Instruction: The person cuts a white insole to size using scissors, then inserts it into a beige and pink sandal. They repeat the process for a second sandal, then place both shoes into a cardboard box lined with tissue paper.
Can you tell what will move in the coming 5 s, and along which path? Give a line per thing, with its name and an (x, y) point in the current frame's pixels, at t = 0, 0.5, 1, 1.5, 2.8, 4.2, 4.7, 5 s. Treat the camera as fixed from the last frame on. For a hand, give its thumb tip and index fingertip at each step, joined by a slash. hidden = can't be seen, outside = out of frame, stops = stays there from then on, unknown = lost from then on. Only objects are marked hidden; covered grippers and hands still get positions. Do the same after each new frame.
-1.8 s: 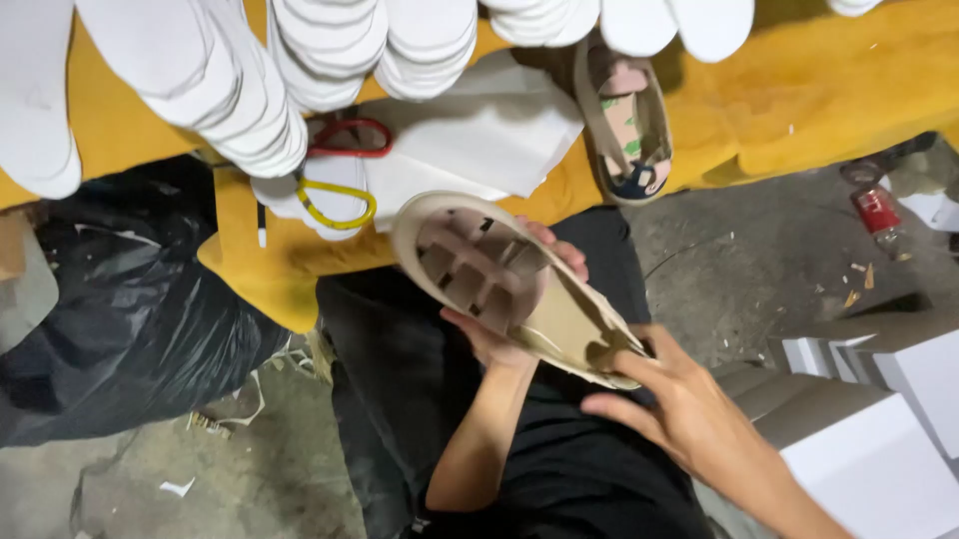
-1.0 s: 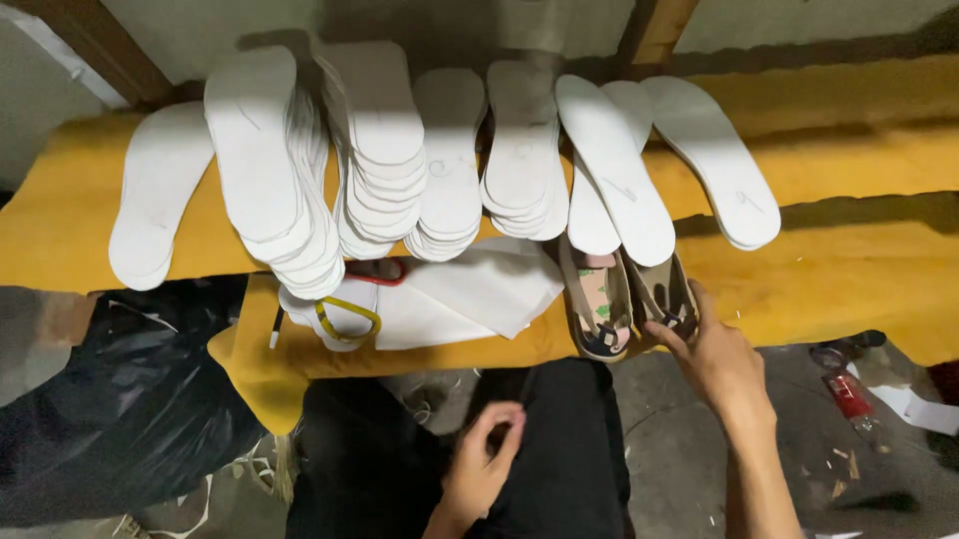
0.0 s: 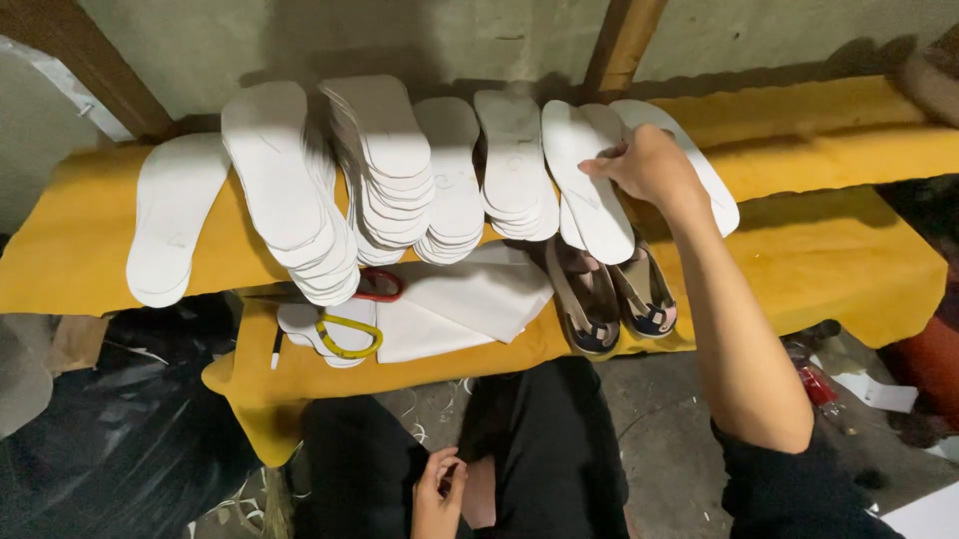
white insole with beige face: (586, 180) (596, 163) (673, 240) (670, 178) (272, 499) (313, 528) (361, 521) outside
scissors with red and yellow handles: (345, 310) (345, 310) (345, 310) (345, 310) (345, 310) (431, 478) (449, 505) (465, 489)
left hand: (460, 464)/(458, 451) (456, 466)/(455, 453) (500, 442)/(505, 420) (482, 463)/(476, 444) outside (342, 471)/(329, 450) (365, 474)/(367, 457) (351, 478)/(363, 452)
right hand: (580, 168)/(625, 169) (623, 112)/(617, 125) (732, 233)/(745, 254) (635, 164)/(658, 163) (404, 458)/(379, 453) (432, 513)/(420, 487) outside/(448, 522) (474, 519)/(450, 505)

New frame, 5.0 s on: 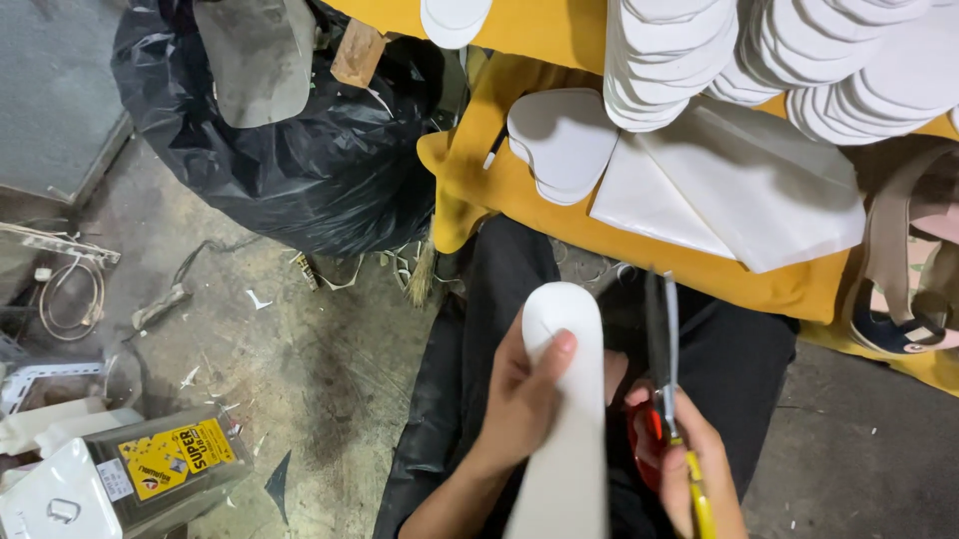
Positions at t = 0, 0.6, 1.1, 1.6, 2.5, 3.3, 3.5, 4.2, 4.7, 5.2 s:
white insole with beige face: (566, 419) (604, 427) (601, 431) (612, 444) (612, 461) (584, 455) (577, 453) (572, 460) (575, 437) (558, 375)
scissors with red and yellow handles: (668, 412) (651, 433) (650, 437) (658, 439) (677, 458) (694, 464) (699, 465) (709, 469) (707, 467) (688, 449)
left hand: (568, 336)/(582, 315) (596, 344)/(585, 330) (592, 343)/(596, 359) (613, 362)/(614, 369) (632, 385)/(629, 392) (642, 410)/(623, 411) (642, 413)/(620, 415) (645, 426)/(623, 420) (602, 426)/(605, 428) (651, 427)/(654, 420)
right hand: (677, 454)/(628, 405) (653, 468)/(619, 414) (649, 487)/(628, 437) (654, 504)/(630, 436) (671, 536)/(665, 466) outside/(667, 450) outside/(673, 455) outside/(684, 466) outside/(683, 455) (660, 508)/(666, 441)

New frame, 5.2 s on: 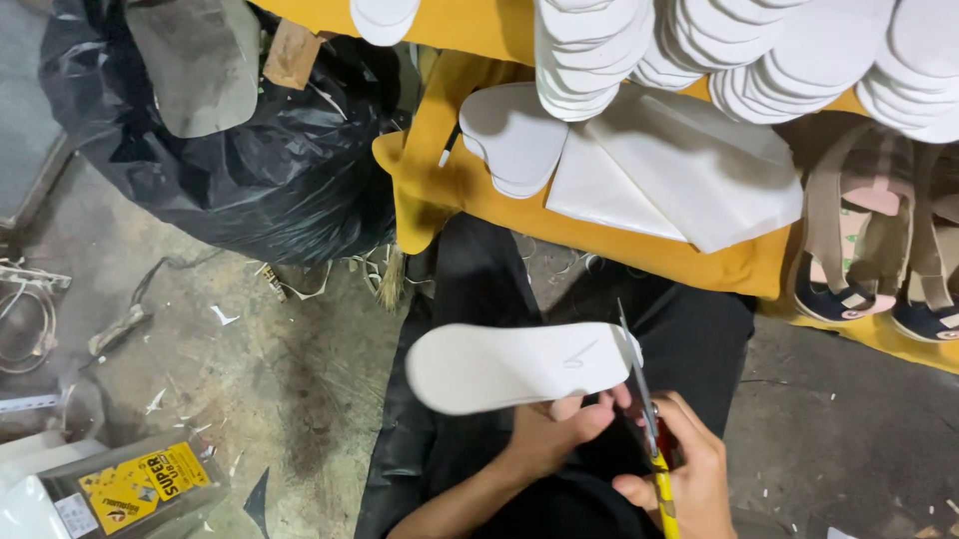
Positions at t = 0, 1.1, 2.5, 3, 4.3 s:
white insole with beige face: (521, 365) (503, 375) (512, 333) (508, 333) (770, 286)
scissors with red and yellow handles: (650, 427) (657, 436) (687, 446) (693, 432) (532, 114)
left hand: (613, 409)/(617, 402) (616, 376)/(596, 413) (596, 380)/(576, 419) (583, 377)/(575, 420) (692, 385)/(696, 328)
right hand: (624, 487)/(631, 422) (633, 509)/(625, 421) (657, 525)/(668, 439) (659, 489)/(687, 412) (760, 306)/(824, 272)

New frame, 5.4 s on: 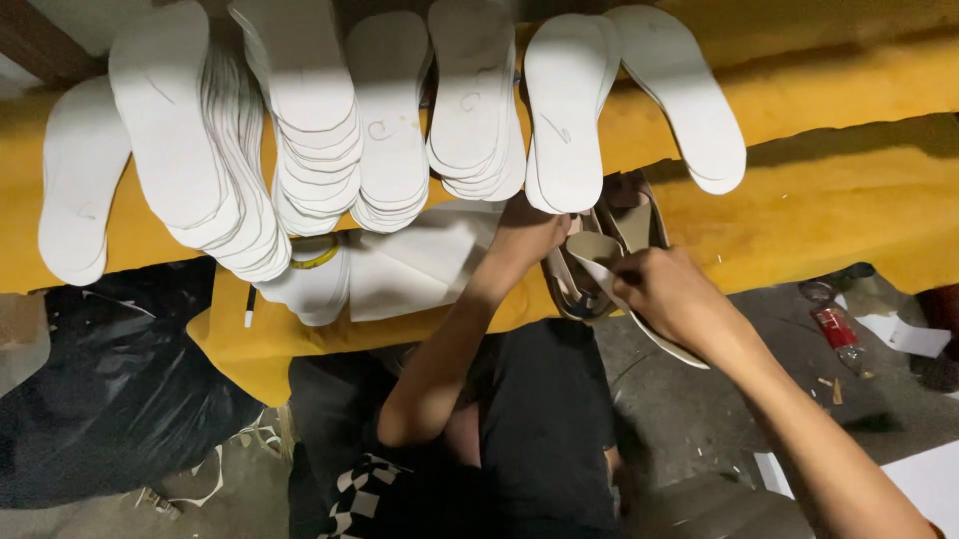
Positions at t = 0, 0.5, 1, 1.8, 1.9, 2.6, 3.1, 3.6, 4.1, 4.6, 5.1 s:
beige and pink sandal: (575, 262) (553, 253) (519, 329) (453, 388) (459, 390) (442, 403) (444, 417) (450, 416) (479, 402) (490, 403) (527, 323)
white insole with beige face: (632, 302) (576, 293) (544, 364) (477, 418) (476, 421) (464, 448) (469, 468) (482, 455) (494, 452) (505, 456) (534, 347)
left hand: (562, 223)/(556, 231) (543, 239)/(466, 213) (478, 326)/(518, 289) (415, 393)/(457, 339) (423, 385)/(461, 340) (385, 402)/(438, 353) (381, 414)/(456, 367) (380, 412)/(467, 384) (426, 400)/(478, 373) (430, 396)/(484, 373) (459, 270)/(513, 271)
right hand: (618, 293)/(607, 278) (559, 272)/(553, 260) (532, 387)/(532, 369) (451, 433)/(453, 429) (453, 421)/(450, 424) (449, 495)/(453, 448) (472, 532)/(464, 455) (474, 505)/(476, 460) (503, 492)/(502, 470) (524, 475)/(516, 450) (507, 428)/(577, 356)

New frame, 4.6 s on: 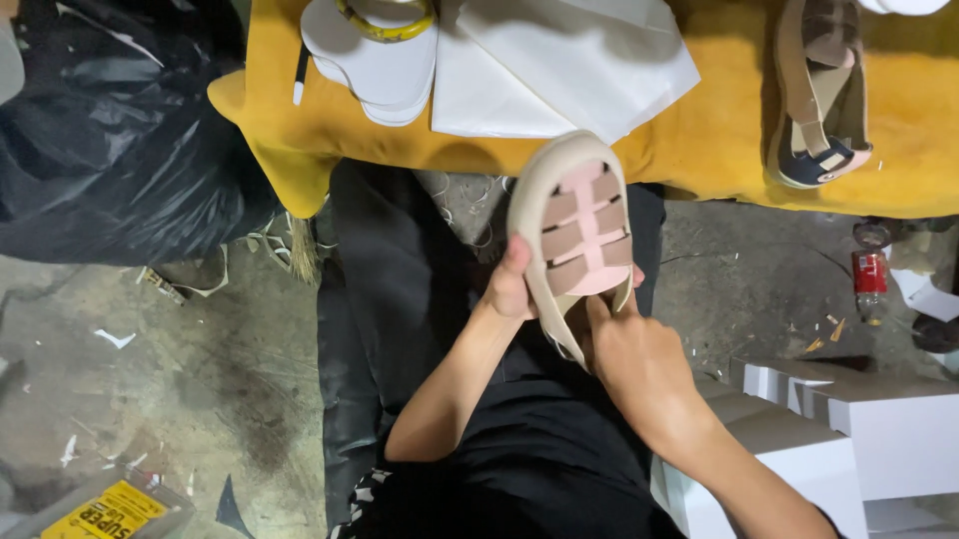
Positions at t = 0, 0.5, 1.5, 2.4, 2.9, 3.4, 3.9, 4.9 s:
beige and pink sandal: (577, 255) (673, 168) (763, 93) stops
white insole with beige face: (577, 311) (662, 202) (746, 82) stops
white cardboard toe insert: (373, 54) (373, 54) (373, 54) (373, 54) (373, 54) (364, 49) (368, 40) (712, 182)
left hand: (518, 230)/(577, 221) (633, 68)/(660, 101) (591, 134)/(582, 88) (392, 238)/(385, 219) (382, 117)/(372, 78) (351, 82)/(366, 68) (402, 83)/(393, 91) (668, 227)/(647, 164)
right hand: (604, 334)/(596, 308) (622, 283)/(732, 221) (753, 159)/(857, 131) (544, 265)/(539, 252) (507, 259)/(494, 252) (533, 270)/(520, 267) (529, 274)/(519, 269) (734, 247)/(814, 165)

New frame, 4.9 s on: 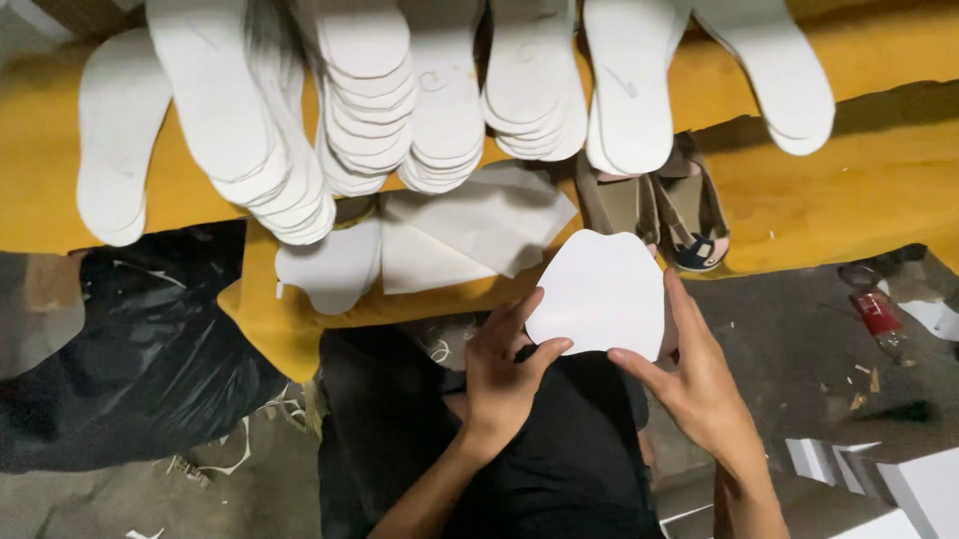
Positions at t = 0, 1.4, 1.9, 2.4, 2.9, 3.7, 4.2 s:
beige and pink sandal: (691, 207) (695, 200) (686, 208) (682, 217) (692, 205) (691, 214) (710, 190)
white cardboard toe insert: (598, 295) (601, 196) (600, 206) (590, 208) (602, 215) (603, 207) (725, 183)
left hand: (566, 341)/(538, 293) (583, 217)/(584, 239) (571, 232)/(576, 258) (565, 226)/(573, 258) (564, 239)/(575, 262) (570, 229)/(574, 247) (730, 223)/(711, 204)
right hand: (615, 349)/(664, 268) (724, 185)/(735, 161) (715, 185)/(725, 178) (678, 255)/(676, 224) (649, 185)/(657, 207) (689, 192)/(700, 208) (746, 194)/(794, 224)

